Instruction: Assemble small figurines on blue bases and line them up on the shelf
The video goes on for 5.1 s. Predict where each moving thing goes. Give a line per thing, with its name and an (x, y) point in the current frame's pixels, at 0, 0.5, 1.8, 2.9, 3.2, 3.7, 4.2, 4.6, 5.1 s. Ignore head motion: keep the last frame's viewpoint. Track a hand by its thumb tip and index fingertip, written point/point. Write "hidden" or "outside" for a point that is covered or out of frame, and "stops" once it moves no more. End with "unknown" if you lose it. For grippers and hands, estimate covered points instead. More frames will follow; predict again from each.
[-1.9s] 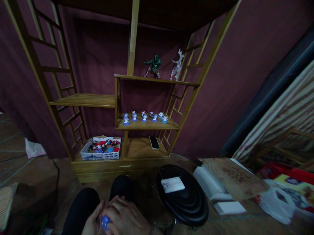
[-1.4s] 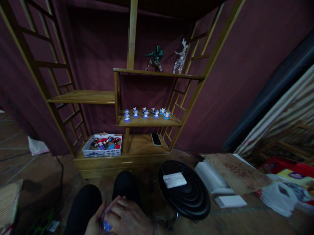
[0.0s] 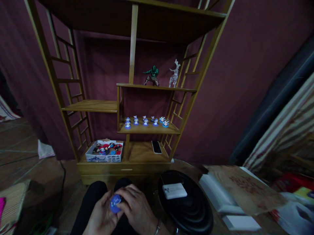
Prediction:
small white and purple figurine on a blue base: (116, 204) (128, 162) (137, 124) stops
left hand: (115, 192)/(117, 191) (120, 160)/(124, 158) (136, 135)/(138, 129) (136, 133)/(138, 128) (135, 136)/(139, 128) (135, 139)/(138, 129) stops
right hand: (119, 204)/(115, 198) (130, 160)/(129, 155) (139, 125)/(138, 122) (138, 127)/(137, 121) stops

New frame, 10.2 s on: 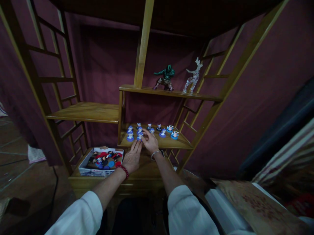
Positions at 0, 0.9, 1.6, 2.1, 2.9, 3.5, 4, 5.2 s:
right hand: (143, 137)/(142, 130) (147, 134)/(146, 133) (147, 134)/(146, 135) (146, 131)/(143, 133) (146, 130)/(143, 133) (146, 131)/(143, 133) (154, 134)/(150, 132) (156, 142)/(151, 137)

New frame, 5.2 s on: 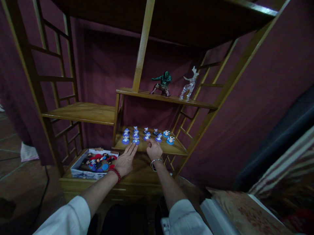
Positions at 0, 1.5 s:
left hand: (128, 162)/(137, 146) (98, 198)/(107, 191)
right hand: (151, 146)/(146, 141) (134, 145)/(142, 138)

